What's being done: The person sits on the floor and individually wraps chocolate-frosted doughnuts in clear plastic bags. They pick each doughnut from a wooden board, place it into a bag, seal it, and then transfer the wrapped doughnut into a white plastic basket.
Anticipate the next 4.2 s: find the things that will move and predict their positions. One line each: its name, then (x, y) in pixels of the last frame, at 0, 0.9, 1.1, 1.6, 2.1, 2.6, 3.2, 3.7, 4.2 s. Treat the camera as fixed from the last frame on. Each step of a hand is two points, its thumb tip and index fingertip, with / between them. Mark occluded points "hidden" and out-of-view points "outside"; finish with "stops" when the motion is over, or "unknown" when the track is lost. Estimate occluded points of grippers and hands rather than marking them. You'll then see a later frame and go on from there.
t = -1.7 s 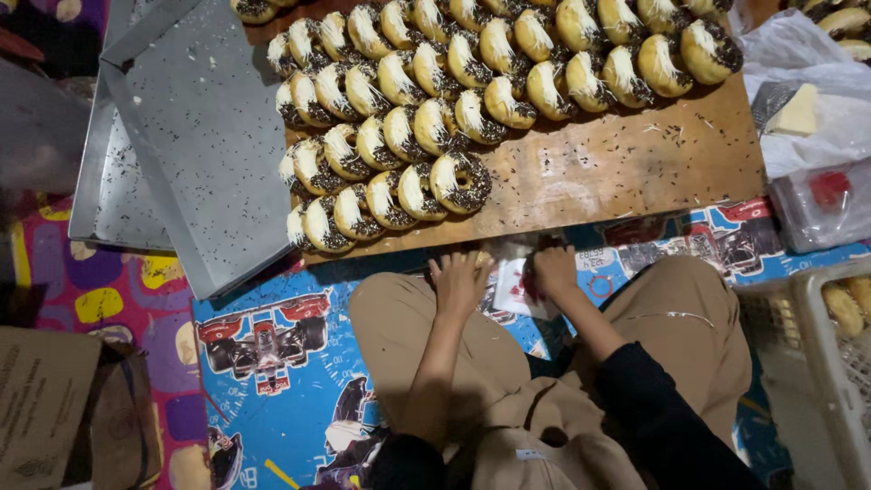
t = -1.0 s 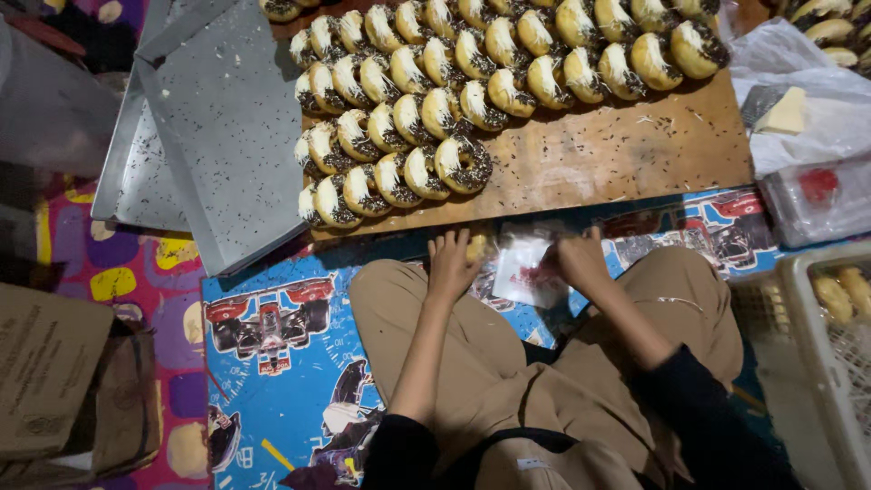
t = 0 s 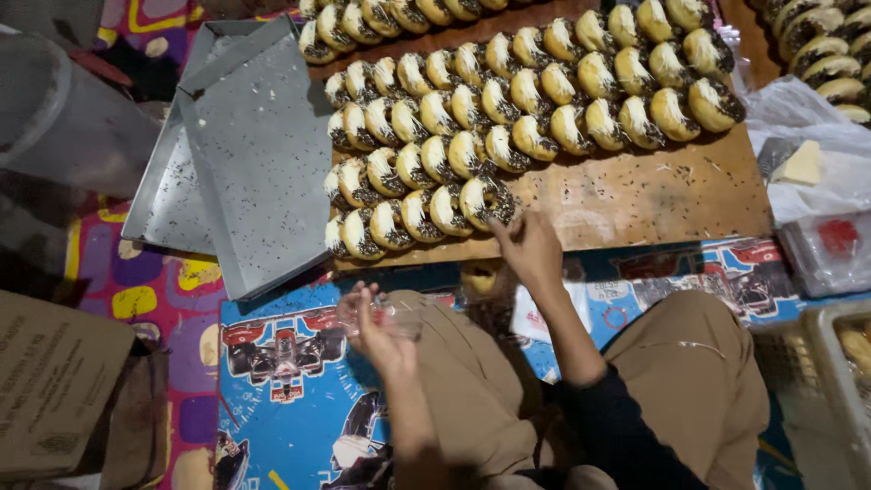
chocolate and cheese doughnut: (489, 203) (553, 223) (544, 305) (508, 312) (517, 301) (528, 307) (555, 401) (576, 442) (556, 417)
clear plastic bag with red logo: (381, 316) (439, 301) (455, 298) (478, 299) (508, 297) (530, 303) (556, 400) (572, 440) (553, 414)
left hand: (376, 290)/(363, 290) (394, 291)/(426, 282) (407, 291)/(441, 272) (425, 304)/(438, 252) (474, 305)/(496, 266) (515, 307)/(526, 289) (577, 404)/(570, 385) (562, 407)/(554, 408) (550, 390)/(545, 392)
right hand: (491, 229)/(519, 239) (539, 237)/(599, 192) (537, 333)/(602, 275) (504, 350)/(576, 301) (523, 341)/(581, 303) (568, 376)/(564, 375) (581, 403)/(576, 387) (583, 427)/(567, 406) (565, 390)/(547, 370)

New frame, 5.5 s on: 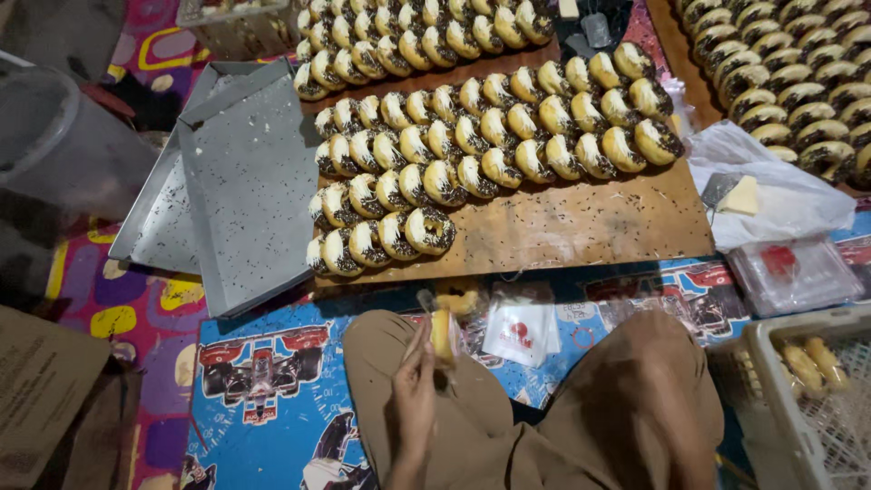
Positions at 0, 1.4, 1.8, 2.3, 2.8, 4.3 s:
wrapped doughnut: (460, 298) (460, 298) (460, 298) (460, 298) (460, 298) (515, 309)
chocolate and cheese doughnut: (442, 335) (425, 369) (445, 403) (411, 346) (398, 357) (510, 340)
clear plastic bag with red logo: (442, 332) (426, 370) (444, 406) (409, 347) (397, 360) (509, 338)
left hand: (428, 347)/(429, 325) (383, 336)/(402, 336) (408, 365)/(419, 365) (369, 312)/(377, 315) (369, 376)/(368, 378) (516, 341)/(497, 302)
right hand: (599, 353)/(603, 304) (605, 385)/(588, 390) (533, 354)/(523, 329) (419, 300)/(420, 302) (428, 355)/(430, 366) (507, 343)/(540, 308)

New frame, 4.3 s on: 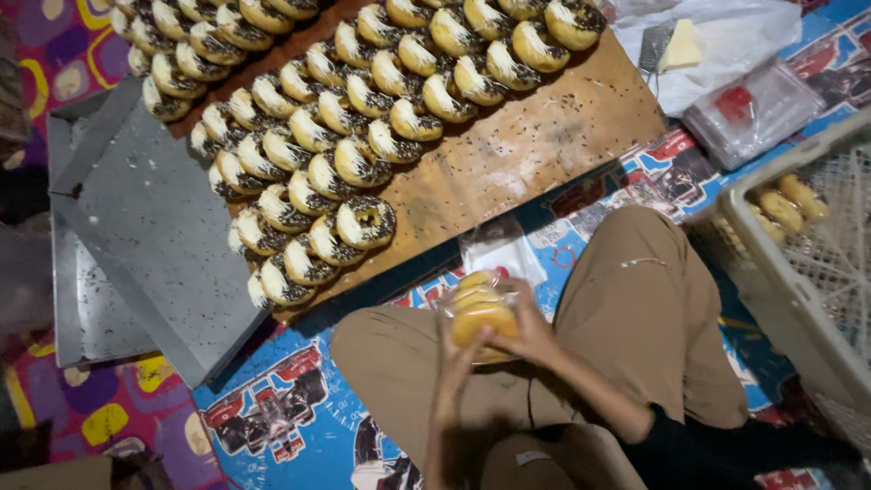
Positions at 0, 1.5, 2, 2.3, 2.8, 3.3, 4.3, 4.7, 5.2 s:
wrapped doughnut: (476, 289) (825, 159) hidden hidden hidden hidden hidden hidden hidden
chocolate and cheese doughnut: (483, 324) (865, 135) hidden hidden hidden hidden hidden hidden hidden
clear plastic bag with red logo: (482, 323) (865, 135) hidden hidden hidden hidden hidden hidden hidden
wooden board: (429, 143) (429, 143) (429, 143) (429, 143) (429, 143) (429, 143) (414, 164) (424, 177) (415, 175)
left hand: (489, 324)/(456, 290) (569, 254)/(552, 209) (468, 306)/(458, 293) (487, 311)/(458, 296) (490, 308)/(469, 298) (481, 300)/(455, 293) (344, 277)/(354, 241) (364, 292)/(375, 261) (477, 300)/(469, 303)
right hand: (482, 330)/(500, 277) (780, 180)/(862, 112) (768, 154)/(809, 131) (477, 277)/(476, 259) (493, 269)/(492, 267) (491, 275)/(482, 260) (525, 183)/(490, 168) (533, 201)/(504, 191) (459, 266)/(453, 243)

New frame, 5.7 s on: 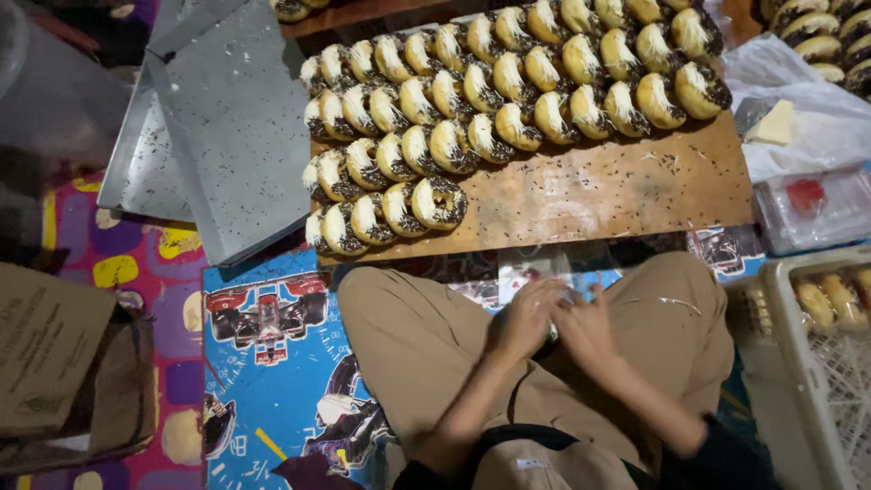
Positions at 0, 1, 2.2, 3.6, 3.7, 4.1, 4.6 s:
chocolate and cheese doughnut: (438, 203) (502, 198) (530, 277) (476, 294) (476, 321) (535, 381) (553, 392)
clear plastic bag with red logo: (561, 308) (388, 284) (487, 256) (478, 284) (477, 309) (535, 360) (550, 381)
left hand: (565, 306)/(567, 291) (343, 278)/(364, 254) (477, 290)/(443, 203) (460, 272)/(466, 259) (445, 294)/(406, 279) (523, 338)/(539, 325) (531, 349)/(540, 347)
right hand: (555, 311)/(547, 304) (502, 242)/(550, 182) (522, 310)/(622, 256) (503, 324)/(488, 318) (507, 316)/(496, 305) (545, 347)/(532, 324) (560, 358)/(545, 335)

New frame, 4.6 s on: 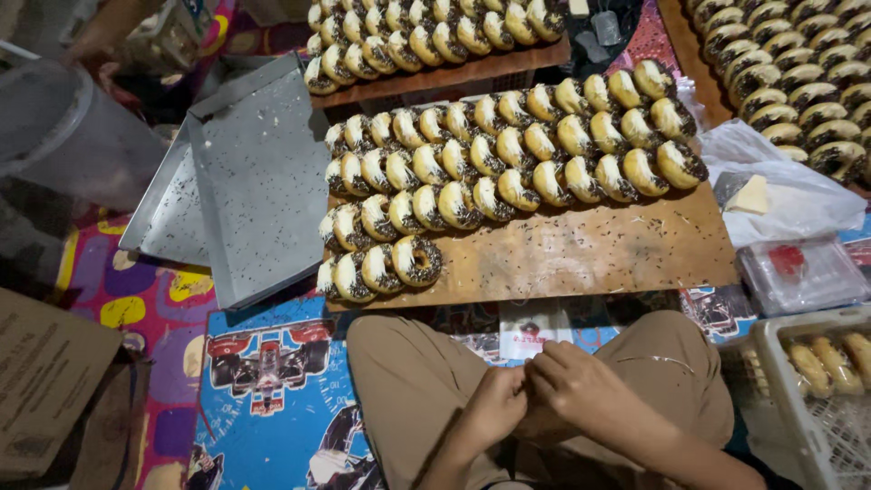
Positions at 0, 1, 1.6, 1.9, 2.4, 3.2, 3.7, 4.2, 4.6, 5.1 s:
chocolate and cheese doughnut: (547, 425) (545, 414) (536, 404) (543, 405) (521, 376) (491, 383) (446, 383) (420, 386) (474, 316) (465, 319)
clear plastic bag with red logo: (544, 419) (545, 411) (536, 401) (543, 403) (527, 375) (489, 388) (446, 381) (420, 385) (474, 316) (465, 319)
left hand: (525, 390)/(534, 388) (534, 392)/(523, 397) (529, 384)/(523, 386) (529, 387)/(524, 391) (506, 369)/(513, 362) (468, 340)/(486, 339) (404, 341)/(413, 347) (402, 372)/(391, 375) (461, 314)/(455, 318) (489, 328)/(478, 327)
right hand: (553, 393)/(538, 371) (541, 392)/(531, 373) (548, 387)/(533, 365) (536, 382)/(532, 370) (589, 340)/(596, 326) (498, 381)/(500, 340) (469, 335)/(467, 340) (486, 366)/(487, 368) (520, 312)/(521, 300) (508, 324)/(517, 324)

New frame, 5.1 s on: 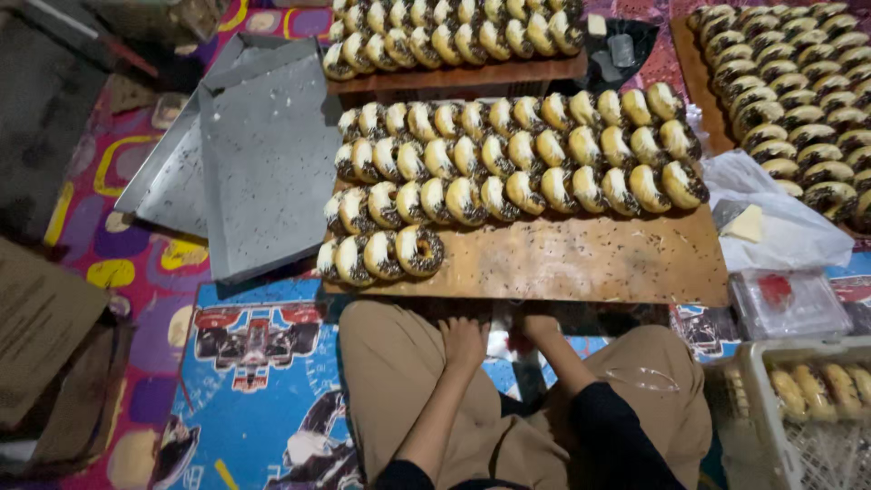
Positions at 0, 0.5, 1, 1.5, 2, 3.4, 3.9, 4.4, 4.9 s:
chocolate and cheese doughnut: (419, 250) (419, 250) (419, 250) (424, 249) (470, 249) (552, 380) (555, 397) (512, 374) (495, 334)
clear plastic bag with red logo: hidden (520, 335) (607, 335) (350, 320) (368, 318) (544, 366) (549, 394) (519, 377) (493, 340)
left hand: (487, 326)/(475, 324) (507, 366)/(505, 351) (615, 409)/(631, 389) (324, 310)/(328, 305) (336, 311)/(340, 300) (508, 305)/(517, 298) (535, 369)/(542, 373) (500, 357)/(507, 352) (438, 352)/(426, 308)
right hand: (506, 324)/(514, 325) (517, 322)/(525, 314) (608, 351)/(641, 353) (410, 275)/(458, 238) (462, 283)/(507, 235) (546, 327)/(547, 319) (560, 377)/(532, 345) (573, 332)/(581, 305) (480, 354)/(512, 295)

